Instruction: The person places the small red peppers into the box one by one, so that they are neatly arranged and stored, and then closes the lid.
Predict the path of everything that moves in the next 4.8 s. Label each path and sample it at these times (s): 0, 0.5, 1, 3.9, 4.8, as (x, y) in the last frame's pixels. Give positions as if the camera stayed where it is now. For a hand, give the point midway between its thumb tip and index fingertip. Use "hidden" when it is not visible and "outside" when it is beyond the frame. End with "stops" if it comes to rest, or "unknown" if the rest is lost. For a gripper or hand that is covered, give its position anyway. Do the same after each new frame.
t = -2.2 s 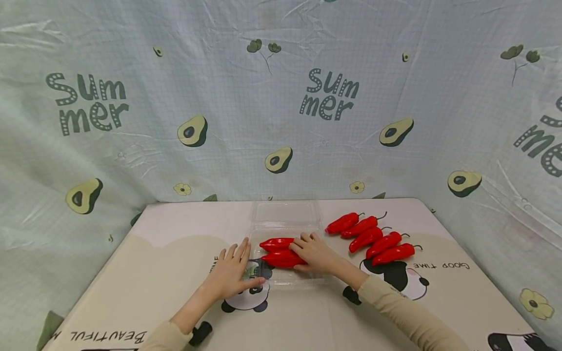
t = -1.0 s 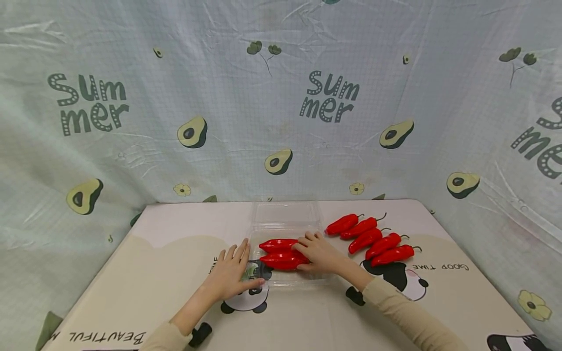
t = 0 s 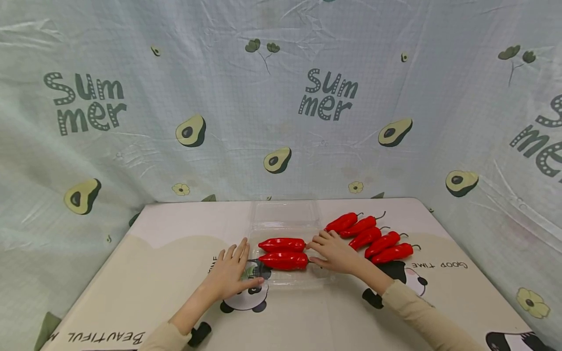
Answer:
right hand: (305, 255) (321, 253) (335, 255) (396, 251) (394, 252)

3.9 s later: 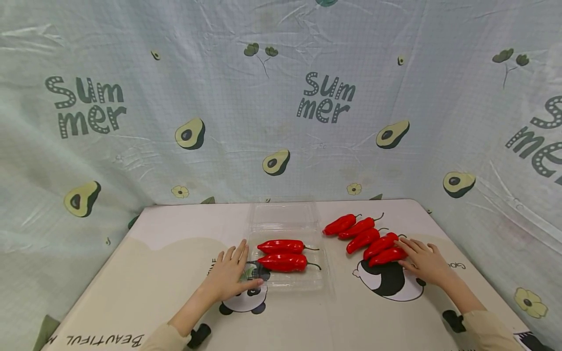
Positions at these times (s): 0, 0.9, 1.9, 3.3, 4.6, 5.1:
red pepper: (390, 255) (389, 255) (391, 257) (385, 254) (361, 251) (352, 249)
right hand: (394, 252) (393, 253) (396, 255) (388, 253) (367, 252) (357, 251)

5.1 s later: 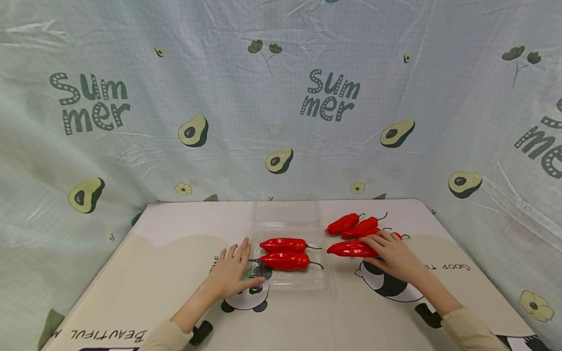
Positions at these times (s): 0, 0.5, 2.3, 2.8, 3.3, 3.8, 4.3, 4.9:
red pepper: (355, 250) (348, 250) (306, 258) (298, 259) (291, 262) (287, 265) stops
right hand: (360, 251) (351, 252) (313, 258) (305, 261) (296, 263) (289, 265) stops

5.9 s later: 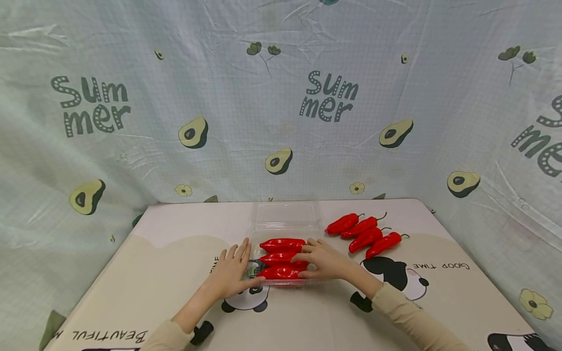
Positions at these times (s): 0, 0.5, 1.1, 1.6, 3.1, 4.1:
right hand: (292, 270) (298, 265) (312, 261) (332, 253) (380, 239) (388, 246)

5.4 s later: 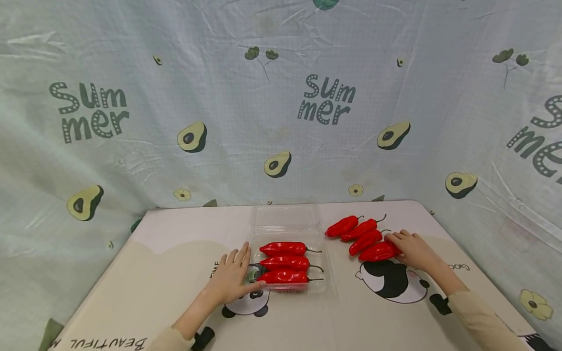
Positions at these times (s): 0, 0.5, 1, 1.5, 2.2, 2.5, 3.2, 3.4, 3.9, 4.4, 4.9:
red pepper: (382, 252) (373, 245) (363, 242) (354, 241) (342, 241) (335, 240) (312, 242) (305, 242) (292, 243) (286, 242) (285, 242)
right hand: (387, 249) (380, 246) (368, 244) (357, 244) (344, 242) (337, 242) (315, 244) (308, 243) (296, 243) (288, 243) (286, 241)

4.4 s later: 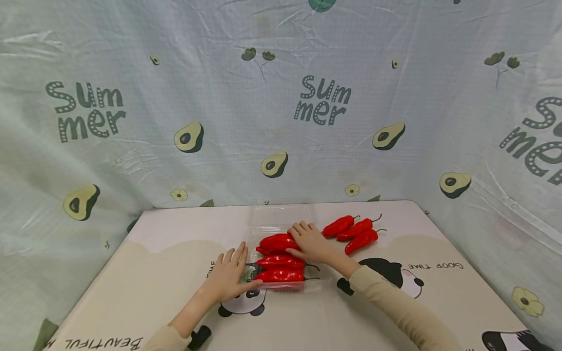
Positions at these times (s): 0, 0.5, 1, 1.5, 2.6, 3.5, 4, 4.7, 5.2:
right hand: (284, 242) (283, 241) (286, 242) (302, 240) (349, 237) (363, 238) (363, 239) stops

